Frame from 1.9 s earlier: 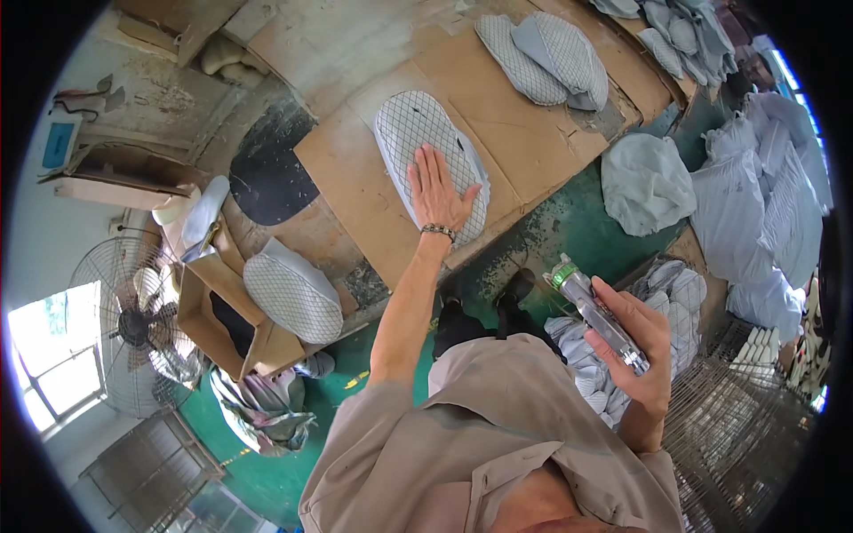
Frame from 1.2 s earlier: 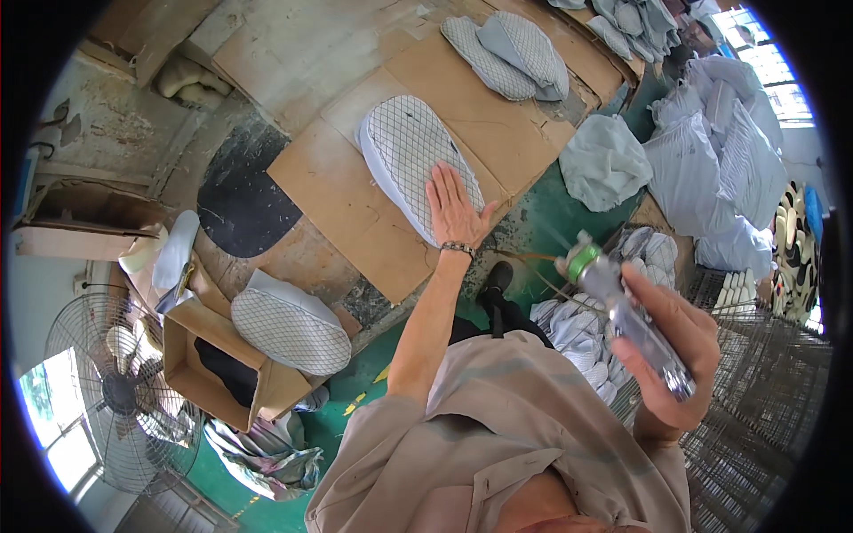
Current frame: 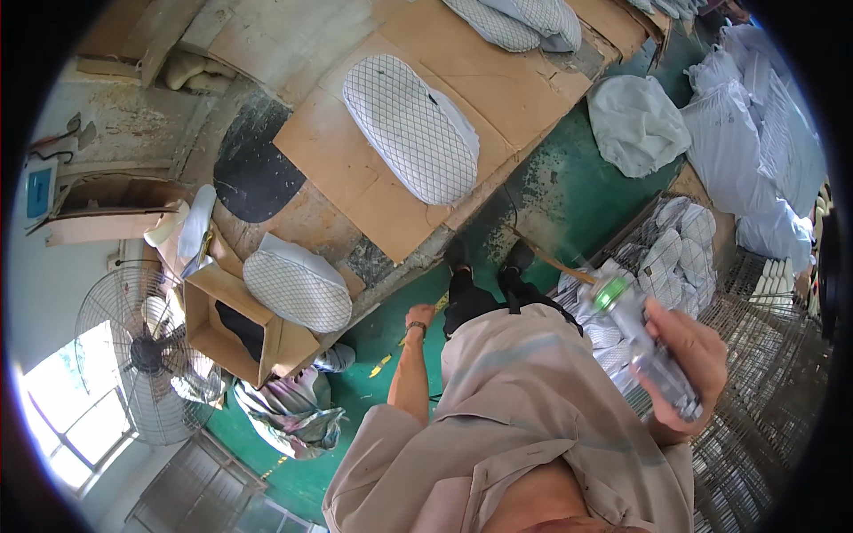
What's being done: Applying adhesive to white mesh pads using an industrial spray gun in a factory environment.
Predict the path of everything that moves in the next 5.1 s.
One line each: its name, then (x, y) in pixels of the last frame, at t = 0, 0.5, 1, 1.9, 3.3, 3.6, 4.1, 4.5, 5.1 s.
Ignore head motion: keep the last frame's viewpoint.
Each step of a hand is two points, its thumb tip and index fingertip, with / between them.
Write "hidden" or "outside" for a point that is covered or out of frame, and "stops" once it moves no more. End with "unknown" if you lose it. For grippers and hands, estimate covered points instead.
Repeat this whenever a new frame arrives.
metal spray gun with green collar: (642, 342) (669, 354) (680, 357) (719, 328) (705, 267) (699, 247) (696, 232) (695, 229) (689, 257)
white mesh pad: (411, 128) (411, 128) (411, 128) (411, 128) (405, 125) (393, 46) outside (591, 13) (591, 13)
left hand: (434, 307)/(431, 309) (436, 295)/(437, 295) (437, 269)/(438, 268) (419, 203)/(418, 206) (410, 199)/(411, 200) (360, 76)/(369, 66) unknown
right hand: (636, 374)/(647, 307) (670, 373)/(677, 320) (678, 373)/(685, 325) (716, 348)/(722, 295) (715, 299)/(709, 237) (700, 273)/(702, 217) (692, 257)/(705, 207) (690, 252)/(701, 204) (688, 279)/(692, 227)

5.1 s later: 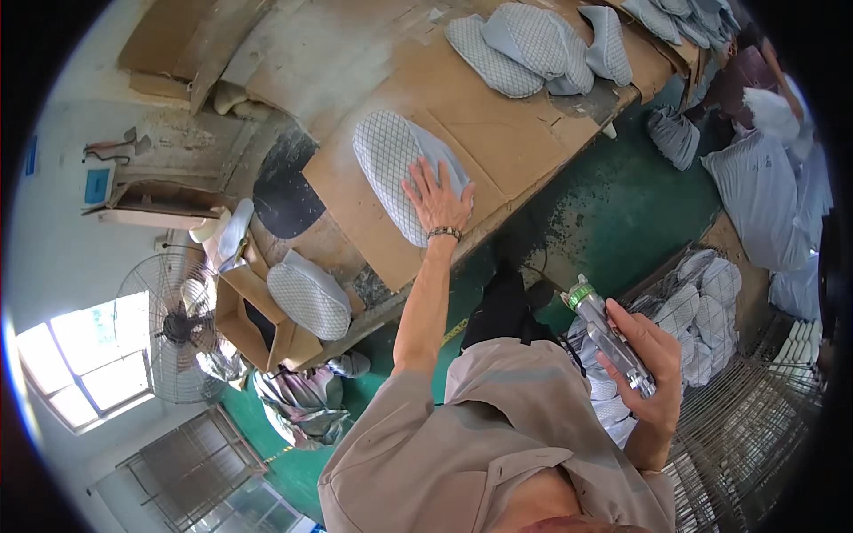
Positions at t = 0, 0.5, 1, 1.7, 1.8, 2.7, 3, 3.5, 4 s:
metal spray gun with green collar: (609, 336) (449, 359) (403, 341) (437, 392) (458, 389) (518, 431) (525, 443) (570, 428) (535, 431)
left hand: (471, 186)/(440, 163) (476, 186)/(448, 163) (469, 194)/(455, 175) (427, 285)/(427, 289) (423, 278)/(429, 288) (436, 306)/(439, 312) (434, 294)/(439, 298) (406, 252)/(410, 249) (415, 244)/(420, 243)
right hand: (608, 358)/(615, 304) (455, 386)/(453, 312) (392, 372)/(415, 304) (439, 417)/(443, 359) (453, 416)/(461, 359) (514, 450)/(530, 401) (524, 462)/(544, 410) (555, 457)/(576, 401) (521, 454)/(553, 399)

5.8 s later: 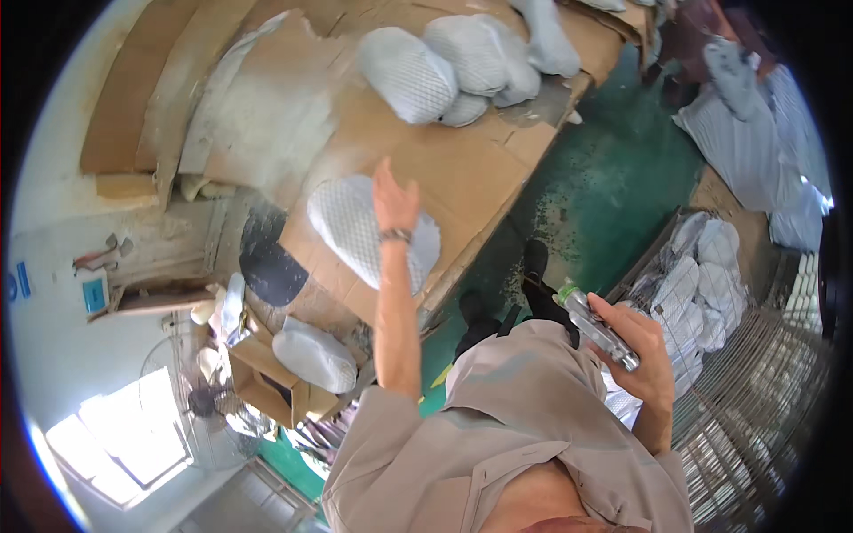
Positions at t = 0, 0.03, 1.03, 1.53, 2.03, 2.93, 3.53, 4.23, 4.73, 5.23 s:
metal spray gun with green collar: (597, 326) (594, 329) (404, 395) (402, 423) (393, 408) (454, 489) (487, 496) (542, 487) (544, 484) (607, 457)
left hand: (401, 175)/(379, 157) (413, 197)/(387, 176) (455, 258)/(404, 235) (455, 258)/(402, 236) (455, 258)/(404, 236) (441, 330)/(434, 316) (436, 359)/(438, 359) (415, 322)/(417, 316) (400, 292)/(401, 288) (399, 292)/(400, 290)
right hand: (595, 348)/(595, 299) (593, 349)/(591, 300) (421, 408)/(378, 368) (407, 446)/(391, 389) (392, 435)/(396, 369) (455, 499)/(459, 462) (488, 513)/(493, 474) (544, 510)/(546, 466) (541, 499)/(559, 453) (595, 473)/(619, 424)

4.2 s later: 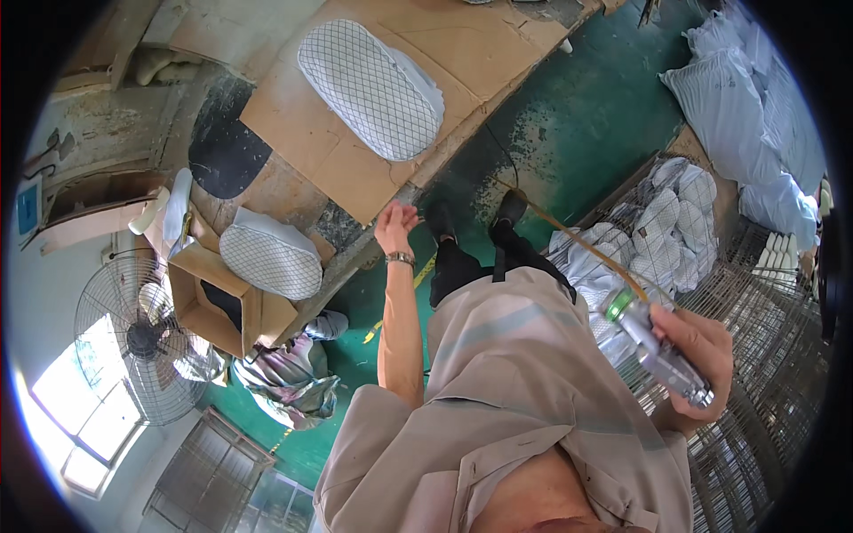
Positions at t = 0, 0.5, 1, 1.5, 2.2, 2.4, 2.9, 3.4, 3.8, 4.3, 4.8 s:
metal spray gun with green collar: (654, 346) (677, 325) (713, 295) (731, 275) (708, 188) (709, 185) (701, 182) (671, 195) (594, 130) (504, 163) (376, 185)
white mesh pad: (371, 91) (371, 91) (371, 91) (369, 90) outside outside outside stops
left hand: (396, 205)/(398, 201) (387, 162)/(386, 160) (385, 161)/(384, 163) (381, 159)/(383, 161) (312, 3)/outside outside (539, 12)/outside (407, 98)/(349, 87) (427, 91)/(369, 80) (430, 92)/(373, 83) (435, 98)/(378, 85)
right hand: (657, 384)/(660, 309) (677, 350)/(688, 274) (706, 318)/(718, 253) (733, 308)/(730, 244) (717, 225)/(707, 148) (713, 224)/(711, 146) (703, 214)/(705, 149) (674, 222)/(670, 163) (601, 161)/(579, 90) (507, 220)/(486, 88) (385, 270)/(379, 79)

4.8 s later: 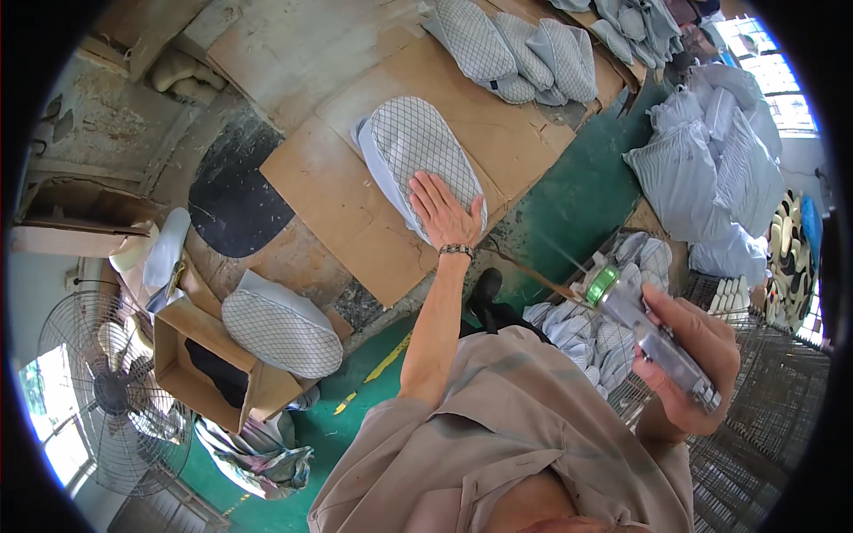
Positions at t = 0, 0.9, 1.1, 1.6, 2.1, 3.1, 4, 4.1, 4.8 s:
metal spray gun with green collar: (648, 333) (645, 377) (651, 385) (677, 365) (680, 377) (708, 333) (721, 312) (719, 311) (705, 268)
white mesh pad: (420, 167) (420, 167) (420, 167) (420, 167) (420, 167) (420, 167) (419, 173) (424, 171) outside
left hand: (480, 197)/(431, 174) (427, 303)/(425, 302) (421, 315)/(419, 316) (422, 325)/(421, 328) (432, 308)/(434, 307) (420, 259)/(415, 252) (427, 251)/(430, 253) (430, 250)/(433, 250) outside
right hand: (644, 371)/(655, 279) (641, 402)/(656, 339) (646, 413)/(654, 356) (674, 379)/(683, 333) (696, 389)/(684, 346) (712, 349)/(709, 306) (722, 333)/(720, 294) (718, 330)/(716, 291) (702, 286)/(708, 246)

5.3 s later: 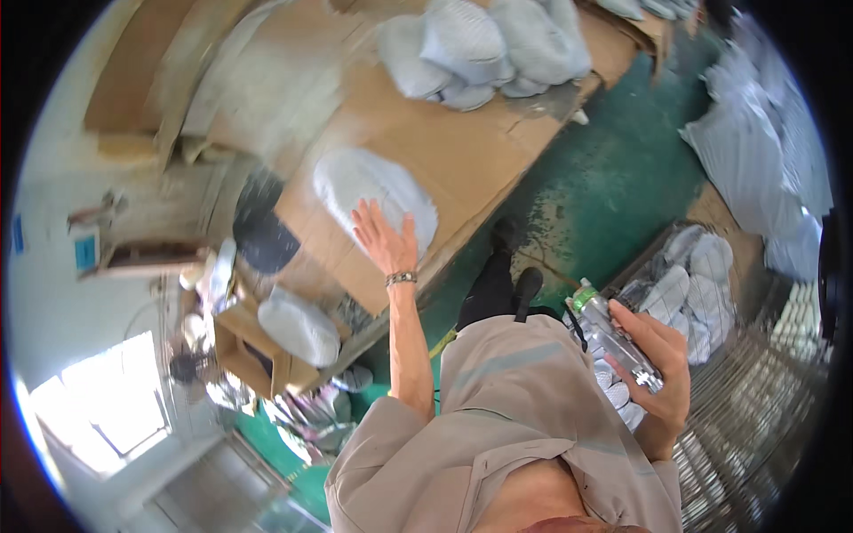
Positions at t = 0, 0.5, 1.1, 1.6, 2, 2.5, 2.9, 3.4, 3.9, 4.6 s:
metal spray gun with green collar: (616, 337) (547, 373) (351, 406) (316, 413) (341, 434) (383, 451) (423, 471) (467, 486) (535, 472) (589, 456)
left hand: (411, 214)/(376, 199) (449, 233)/(400, 211) unknown
right hand: (618, 362)/(617, 304) (552, 391)/(540, 334) (357, 429)/(347, 367) (313, 432)/(322, 374) (335, 449)/(355, 403) (377, 471)/(388, 424) (410, 498)/(437, 448) (459, 512)/(490, 460) (526, 495)/(545, 450) (582, 478)/(605, 425)

